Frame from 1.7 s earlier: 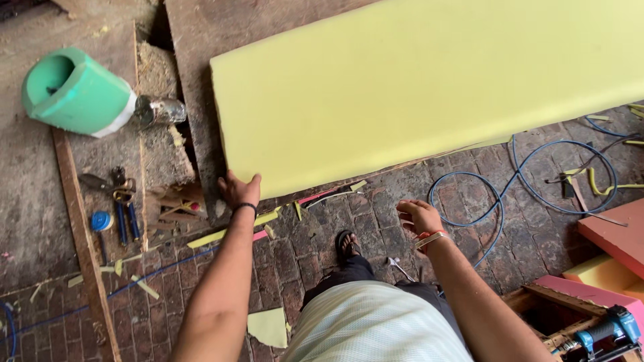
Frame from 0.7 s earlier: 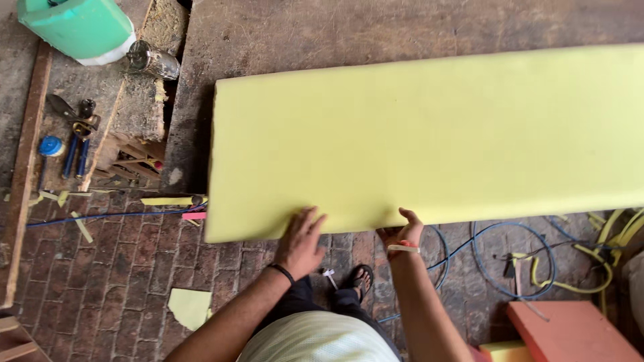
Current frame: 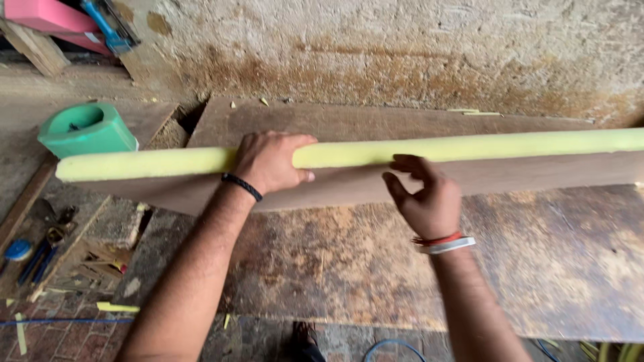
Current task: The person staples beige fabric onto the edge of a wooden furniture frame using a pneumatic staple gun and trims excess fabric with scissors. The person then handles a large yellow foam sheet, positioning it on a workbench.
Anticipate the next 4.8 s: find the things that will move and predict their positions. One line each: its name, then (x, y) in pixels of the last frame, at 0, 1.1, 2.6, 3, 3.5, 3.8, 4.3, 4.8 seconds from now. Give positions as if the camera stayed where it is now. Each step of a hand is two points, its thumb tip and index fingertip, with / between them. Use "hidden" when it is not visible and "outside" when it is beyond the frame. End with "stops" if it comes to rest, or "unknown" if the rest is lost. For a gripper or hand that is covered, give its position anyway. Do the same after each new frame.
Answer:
yellow foam-covered plywood panel: (392, 169) (346, 135) (322, 128) (321, 130) (365, 123) (466, 126) (512, 132) (497, 130)
left hand: (314, 179)/(315, 144) (298, 98)/(298, 102) (269, 92)/(265, 90) (270, 94)/(264, 94) (298, 100)/(277, 90) (418, 112)/(394, 85) (537, 97)/(531, 96) (521, 85)/(516, 86)
right hand: (383, 174)/(393, 153) (321, 106)/(324, 91) (286, 98)/(290, 89) (283, 93)/(289, 87) (413, 108)/(426, 72) (527, 108)/(545, 75) (549, 90)/(543, 84) (533, 92)/(529, 84)

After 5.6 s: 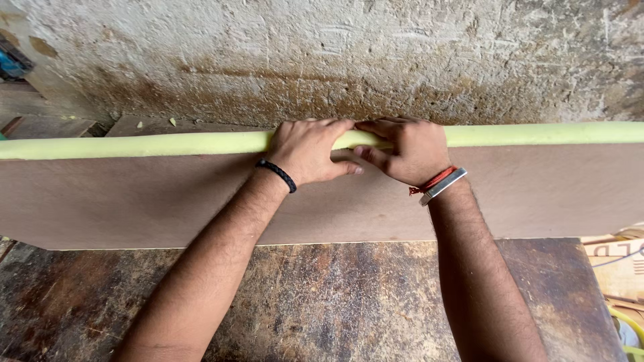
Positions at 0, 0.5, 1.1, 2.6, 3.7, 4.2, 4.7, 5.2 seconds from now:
yellow foam-covered plywood panel: (322, 189) (327, 182) (292, 194) (327, 361) (190, 338) stops
left hand: (356, 175)/(349, 123) (349, 155)/(341, 113) (325, 171)/(317, 124) outside outside outside outside outside
right hand: (359, 151)/(367, 126) (352, 144)/(360, 111) (374, 160)/(382, 126) outside outside outside outside outside

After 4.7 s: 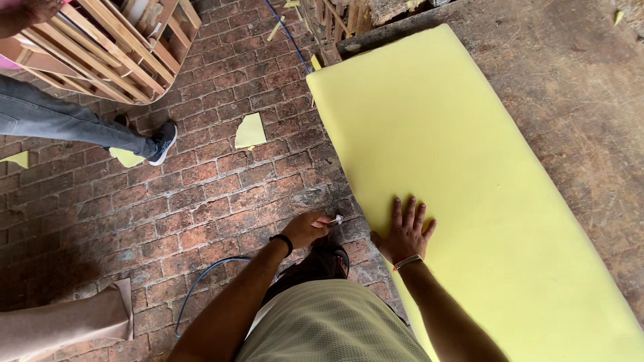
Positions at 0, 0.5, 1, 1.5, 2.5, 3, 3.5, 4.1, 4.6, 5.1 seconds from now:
left hand: (325, 232)/(327, 222) (332, 233)/(333, 225) (290, 265)/(289, 258) (276, 238)/(278, 226) (392, 284)/(434, 262) (382, 270)/(432, 254) (383, 268)/(433, 258) (382, 265)/(432, 259) (383, 271)/(432, 263) (384, 242)/(411, 246)
right hand: (372, 235)/(399, 198) (373, 235)/(401, 198) (379, 239)/(408, 199) (364, 250)/(395, 220) outside outside (320, 349)/(320, 349) outside outside (344, 327)/(344, 320)

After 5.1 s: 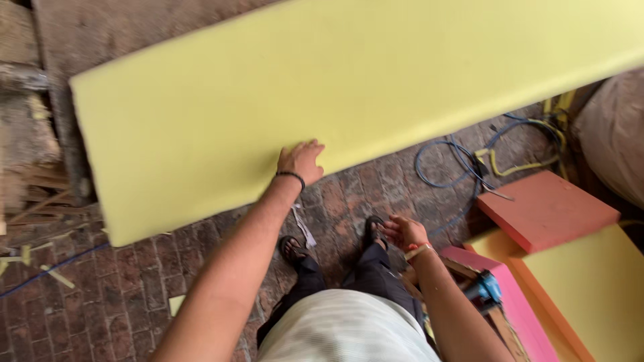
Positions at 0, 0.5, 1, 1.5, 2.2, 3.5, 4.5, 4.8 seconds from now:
left hand: (317, 171)/(321, 145) (280, 203)/(283, 157) (286, 205)/(277, 160) (295, 203)/(276, 164) (255, 164)/(236, 139) stops
right hand: (395, 215)/(389, 214) (369, 190)/(364, 187) (355, 151)/(358, 140) (366, 137)/(371, 136) (351, 166)/(362, 135) (348, 172)/(360, 140) (347, 172)/(364, 139) (348, 171)/(365, 138)

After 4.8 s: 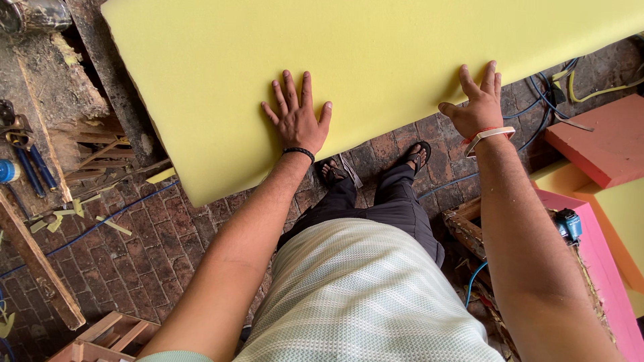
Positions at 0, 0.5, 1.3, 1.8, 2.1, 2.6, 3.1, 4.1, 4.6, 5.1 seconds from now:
left hand: (327, 106)/(305, 72) (328, 105)/(306, 73) (327, 107)/(305, 74) (325, 108)/(302, 76) (325, 110)/(303, 77) (323, 110)/(305, 79) (306, 119)/(288, 89) outside outside (188, 16)/(170, 7)
right hand: (437, 110)/(462, 65) (436, 113)/(462, 68) (435, 114)/(462, 68) (433, 116)/(460, 70) (434, 114)/(457, 69) (367, 118)/(375, 81) (377, 76)/(414, 41) outside outside outside

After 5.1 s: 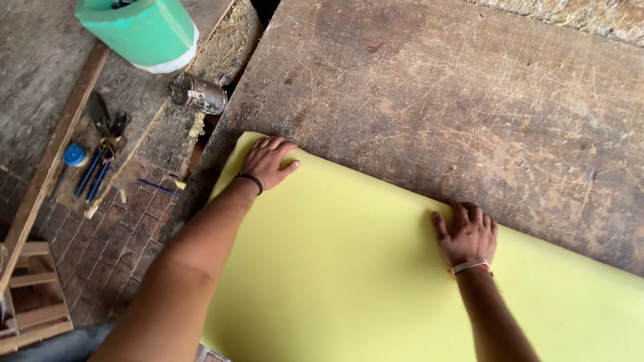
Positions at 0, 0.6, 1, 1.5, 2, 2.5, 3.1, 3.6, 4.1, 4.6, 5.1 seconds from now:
left hand: (297, 164)/(293, 145) (305, 153)/(299, 158) (288, 153)/(280, 151) (285, 151)/(284, 151) (277, 146)/(279, 142) (326, 199)/(316, 159) (459, 345)/(490, 328) outside (453, 350)/(466, 299) (449, 323)/(461, 297) outside
right hand: (437, 216)/(457, 200) (296, 171)/(309, 151) (289, 167)/(307, 156) (289, 170)/(303, 153) (296, 204)/(316, 176) (427, 351)/outside outside outside outside outside outside

